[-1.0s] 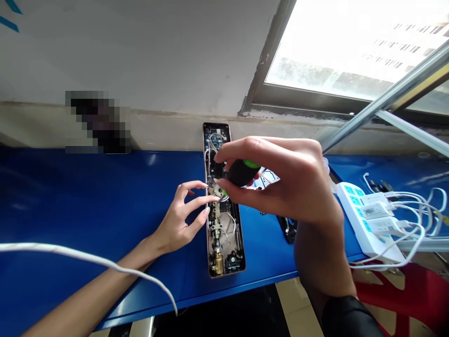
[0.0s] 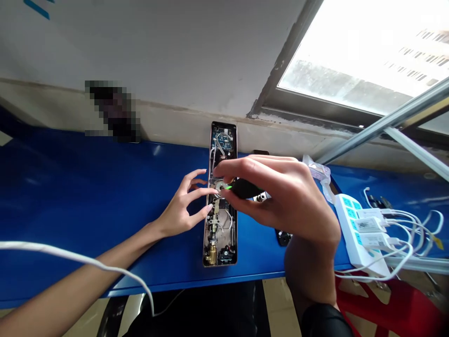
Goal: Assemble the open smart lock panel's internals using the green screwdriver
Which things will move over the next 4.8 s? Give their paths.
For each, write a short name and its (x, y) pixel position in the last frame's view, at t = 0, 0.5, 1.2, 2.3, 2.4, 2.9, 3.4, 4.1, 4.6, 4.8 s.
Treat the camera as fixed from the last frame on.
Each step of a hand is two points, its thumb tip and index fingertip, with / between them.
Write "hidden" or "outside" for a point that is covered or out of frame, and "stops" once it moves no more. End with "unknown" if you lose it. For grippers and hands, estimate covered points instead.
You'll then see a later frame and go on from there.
green and black screwdriver: (240, 188) (241, 194) (242, 188) (238, 180) (241, 178) (245, 183) (257, 178) (327, 174) (328, 183) (331, 183)
left hand: (209, 205)/(216, 193) (208, 207)/(217, 191) (210, 207)/(217, 191) (209, 206)/(216, 192) (209, 206)/(216, 192) (209, 206)/(216, 191) (209, 204)/(215, 193) (254, 202)/(250, 202) (252, 206)/(251, 212) (254, 207)/(253, 213)
right hand: (228, 190)/(216, 178) (236, 196)/(218, 186) (236, 192)/(213, 173) (236, 188)/(216, 163) (232, 185)/(223, 172) (238, 185)/(219, 165) (257, 181)/(240, 164) (321, 179)/(309, 160) (322, 189)/(308, 170) (323, 189)/(310, 171)

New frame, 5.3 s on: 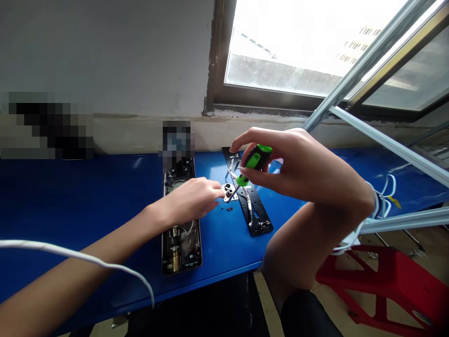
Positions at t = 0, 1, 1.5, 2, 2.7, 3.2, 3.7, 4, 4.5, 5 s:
green and black screwdriver: (252, 166) (142, 192) (150, 196) (147, 199) (143, 197) (136, 198) (146, 192) (135, 200) (141, 193) (146, 180)
left hand: (217, 200)/(220, 203) (161, 213)/(171, 203) (161, 213)/(167, 201) (162, 212)/(169, 197) (163, 213)/(168, 201) (160, 210)/(168, 197) (153, 205)/(158, 202) (153, 206)/(158, 204) (154, 206)/(159, 204) (164, 211)/(167, 199)
right hand: (247, 173)/(230, 155) (150, 192)/(114, 181) (124, 201)/(134, 195) (133, 204)/(111, 193) (134, 197)/(115, 190) (130, 203)/(101, 184) (133, 200)/(124, 190) (133, 206)/(103, 187) (134, 200)/(123, 192) (152, 186)/(126, 179)

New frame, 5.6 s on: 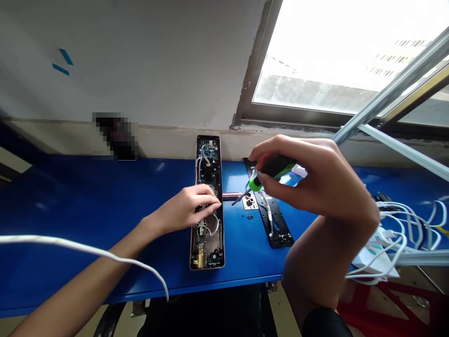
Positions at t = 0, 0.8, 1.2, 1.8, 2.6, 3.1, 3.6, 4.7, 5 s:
green and black screwdriver: (267, 173) (305, 174) (298, 176) (249, 175) (230, 182) (227, 191) (232, 188) (232, 184) (232, 184)
left hand: (218, 207)/(223, 207) (237, 209)/(238, 215) (241, 209)/(239, 213) (204, 204)/(215, 196) (209, 211)/(218, 203) (205, 209)/(214, 199) (206, 207)/(215, 198) (202, 202)/(210, 195) (202, 201)/(208, 198)
right hand: (267, 177)/(252, 166) (298, 180)/(283, 157) (291, 182)/(276, 160) (242, 182)/(234, 173) (209, 180)/(228, 186) (219, 194)/(207, 184) (231, 190)/(203, 168) (224, 185)/(211, 171) (228, 185)/(209, 167)

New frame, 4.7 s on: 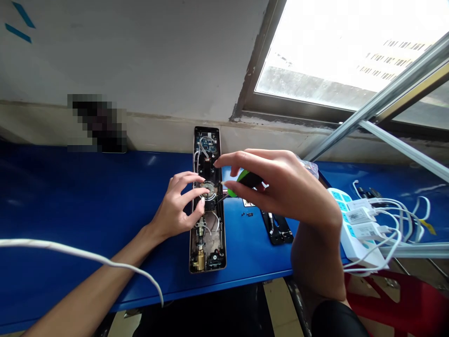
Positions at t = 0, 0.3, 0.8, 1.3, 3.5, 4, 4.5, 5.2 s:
green and black screwdriver: (241, 182) (240, 181) (238, 183) (241, 181) (334, 177) (331, 176) (325, 177) (322, 177)
right hand: (232, 183)/(216, 167) (236, 183)/(214, 161) (233, 190)/(212, 167) (234, 181)/(212, 162) (305, 181)/(290, 158) (304, 180)/(287, 157) (303, 180)/(284, 158) (301, 180)/(282, 158)

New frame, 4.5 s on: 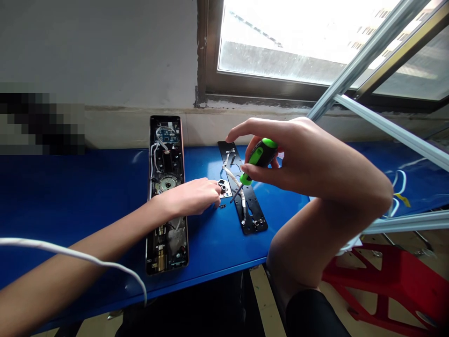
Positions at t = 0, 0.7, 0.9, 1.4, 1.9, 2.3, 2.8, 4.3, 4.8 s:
green and black screwdriver: (255, 162) (253, 163) (253, 163) (222, 161) (182, 154) (189, 179) (190, 190) (171, 197) hidden
left hand: (209, 202)/(211, 210) (207, 203)/(212, 211) (209, 201)/(214, 209) (190, 187)/(198, 186) (155, 190)/(167, 189) (153, 196)/(162, 195) (152, 197)/(155, 199) (143, 175)/(151, 177) (146, 162)/(154, 161)
right hand: (250, 167)/(227, 144) (248, 168)/(224, 144) (246, 168)/(225, 144) (221, 168)/(206, 147) (190, 160)/(188, 153) (192, 178)/(191, 174) (191, 196)/(190, 187) (175, 153)/(176, 152) (172, 147)/(166, 147)

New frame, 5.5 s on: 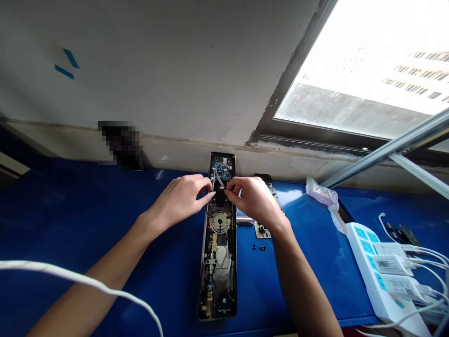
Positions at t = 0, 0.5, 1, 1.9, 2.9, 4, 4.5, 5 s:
thin white connector wire: (210, 204) (210, 204) (209, 206) (207, 209) (201, 216) (201, 221) stops
left hand: (214, 193)/(209, 194) (207, 182)/(209, 183) (207, 179)/(210, 179) (211, 192)/(205, 201) (209, 195)/(197, 199) (198, 168)/(193, 156) (212, 184)/(215, 169) (218, 188)/(218, 167)
right hand: (228, 191)/(226, 194) (214, 184)/(211, 178) (214, 179)/(208, 179) (213, 176)/(209, 178) (215, 179)/(211, 181) (211, 192)/(196, 193) (221, 185)/(220, 184) (223, 184)/(224, 187)

